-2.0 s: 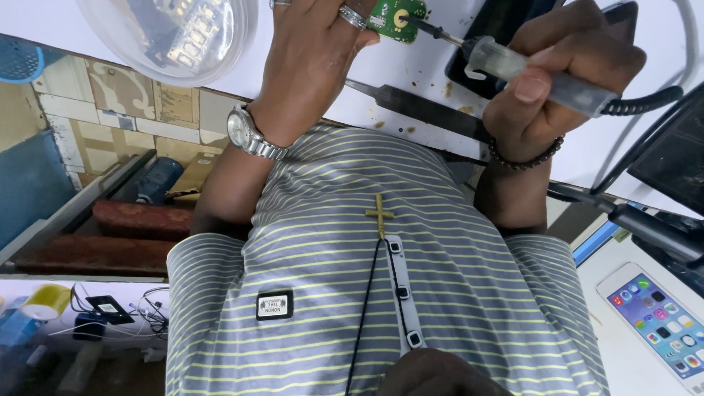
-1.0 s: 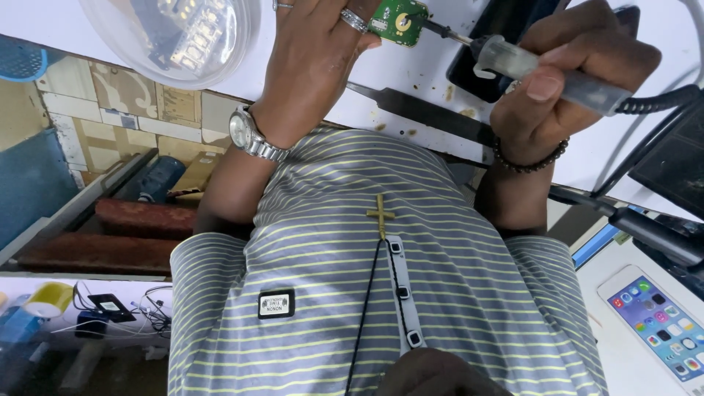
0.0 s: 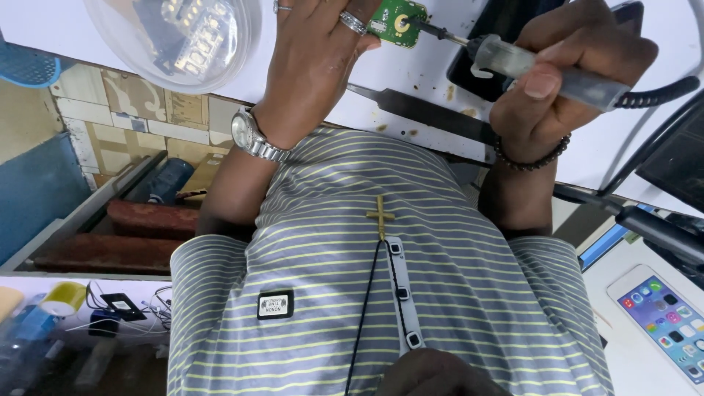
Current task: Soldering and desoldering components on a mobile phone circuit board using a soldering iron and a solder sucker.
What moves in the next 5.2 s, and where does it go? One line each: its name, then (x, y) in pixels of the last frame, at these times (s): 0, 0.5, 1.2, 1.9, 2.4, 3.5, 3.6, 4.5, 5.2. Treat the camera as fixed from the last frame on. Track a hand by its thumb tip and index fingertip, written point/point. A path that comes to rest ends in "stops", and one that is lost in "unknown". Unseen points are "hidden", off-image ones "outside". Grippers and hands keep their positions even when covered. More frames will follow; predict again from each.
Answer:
soldering iron with translucent grey handle: (519, 63) (526, 59) (528, 65) (499, 92) (503, 86) (514, 80) stops
left hand: (382, 26)/(366, 9) (382, 27)/outside (375, 29)/(369, 42) (343, 29)/outside (333, 30)/outside stops
right hand: (541, 74)/(561, 50) (553, 70)/(566, 45) (558, 83)/(572, 53) (513, 112)/(518, 95) (523, 100)/(532, 83) (543, 92)/(540, 74) (546, 87)/(542, 69) stops

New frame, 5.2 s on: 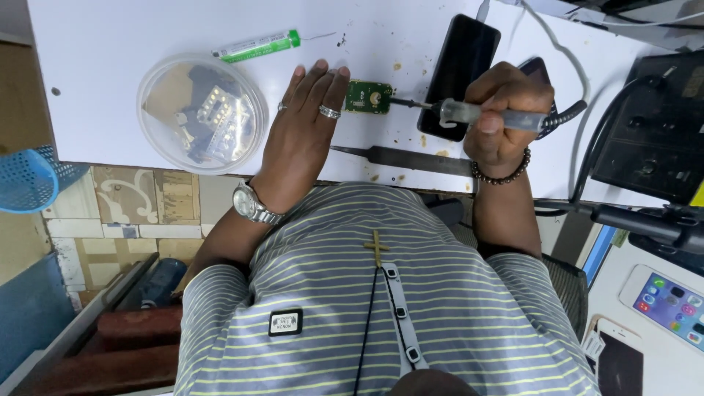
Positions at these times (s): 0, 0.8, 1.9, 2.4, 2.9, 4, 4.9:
soldering iron with translucent grey handle: (468, 113) (469, 113) (471, 107) (473, 109) (464, 110) (422, 117) (422, 118)
green phone circuit board: (365, 97) (366, 98) (367, 98) (367, 99) (367, 96) (345, 70) (346, 71)
left hand: (324, 105)/(346, 73) (327, 106)/(346, 73) (330, 106)/(349, 75) (334, 107)/(349, 75) (328, 105)/(348, 73) (338, 106)/(323, 72) (336, 107)/(324, 73)
right hand: (489, 115)/(484, 104) (492, 116)/(490, 101) (495, 111)/(499, 96) (495, 112)/(496, 101) (482, 112)/(485, 100) (413, 132)/(447, 124) (420, 131)/(446, 127)

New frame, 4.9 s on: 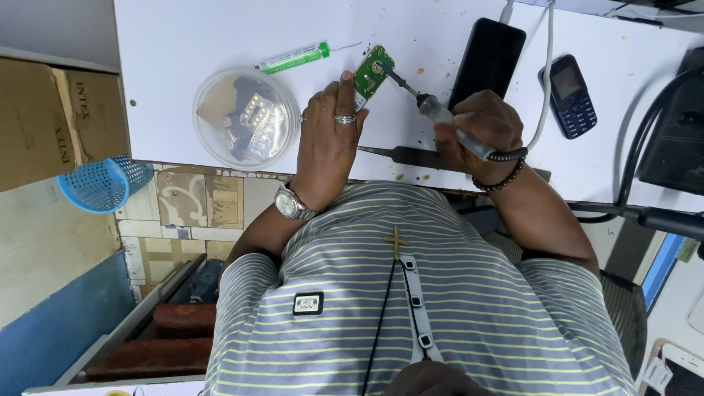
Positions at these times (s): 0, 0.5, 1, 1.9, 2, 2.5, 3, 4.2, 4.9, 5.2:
soldering iron with translucent grey handle: (442, 114) (443, 112) (445, 110) (446, 107) (450, 108) stops
right hand: (440, 128)/(465, 122) (446, 122)/(470, 120) (449, 118)/(469, 116) (452, 117)/(469, 110) (456, 116)/(470, 110) (455, 115)/(469, 111) (456, 114)/(462, 112) (458, 112)/(467, 110) stops

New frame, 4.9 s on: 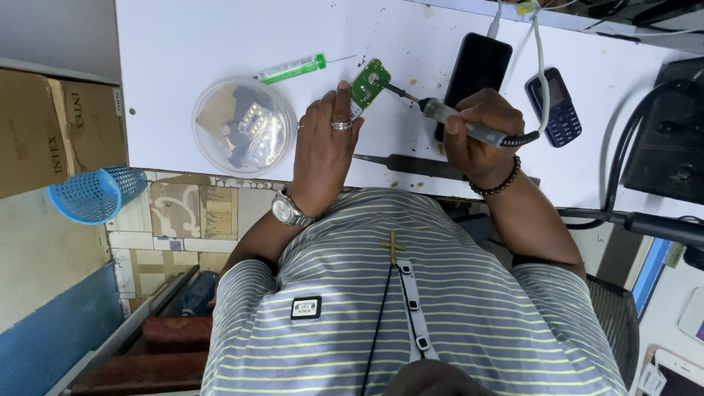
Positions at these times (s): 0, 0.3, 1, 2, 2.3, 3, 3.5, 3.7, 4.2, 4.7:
soldering iron with translucent grey handle: (444, 113) (443, 115) (448, 113) (445, 117) (470, 115) (510, 124) (480, 127) stops
green phone circuit board: (367, 85) (368, 85) (368, 85) (368, 85) (378, 90) (404, 131) (391, 116) stops
left hand: (358, 117)/(345, 86) (357, 118)/(345, 86) (359, 120)/(345, 87) (358, 118)/(345, 87) (368, 123)/(356, 88) (373, 142)/(390, 117) (362, 125)/(377, 106) (371, 125)/(380, 114) (370, 126)/(380, 116) (360, 124)/(379, 113)
right hand: (451, 119)/(460, 130) (451, 121)/(458, 132) (457, 116)/(463, 121) (456, 120)/(463, 119) (479, 131)/(484, 125) (536, 135)/(541, 130) (498, 135)/(509, 121) (498, 133)/(508, 123) (501, 133)/(506, 125) (502, 135)/(503, 131)

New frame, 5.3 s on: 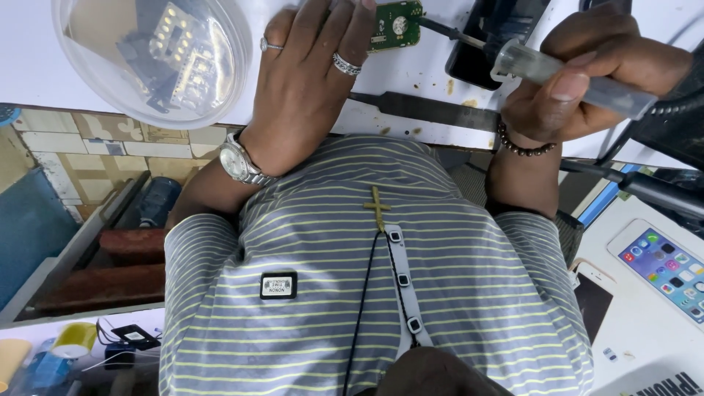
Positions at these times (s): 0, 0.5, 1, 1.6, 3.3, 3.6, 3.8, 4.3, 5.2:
soldering iron with translucent grey handle: (535, 66) (535, 66) (530, 69) (525, 76) (530, 79) (530, 78) (531, 76) (528, 77) (530, 68)
left hand: (344, 27)/(368, 7) (347, 23)/(370, 3) (339, 25)/(369, 2) (343, 26)/(371, 5) (341, 29)/(373, 9) (332, 32)/(369, 11) (326, 37)/(370, 13) (335, 31)/(367, 9) (333, 29)/(371, 7)
right hand: (564, 104)/(559, 76) (559, 80)/(568, 62) (563, 90)/(569, 67) (556, 99)/(576, 72) (560, 100)/(566, 71) (559, 105)/(559, 80) (568, 90)/(548, 77) (552, 108)/(557, 80) (551, 93)/(549, 64)

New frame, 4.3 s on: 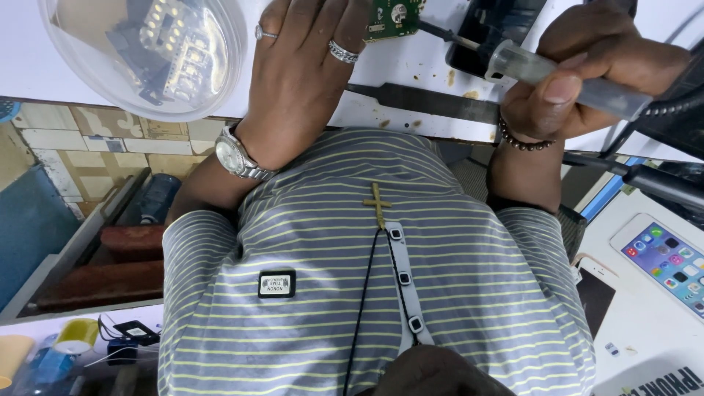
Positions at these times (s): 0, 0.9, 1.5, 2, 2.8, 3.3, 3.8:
soldering iron with translucent grey handle: (531, 67) (533, 59) (530, 60) (528, 60) (524, 60) (515, 61) (515, 61)
right hand: (556, 98)/(562, 70) (555, 84)/(553, 55) (561, 87)/(572, 60) (559, 87)/(575, 60) (561, 91)/(563, 65) (550, 86)/(570, 64) (548, 88)/(569, 62)

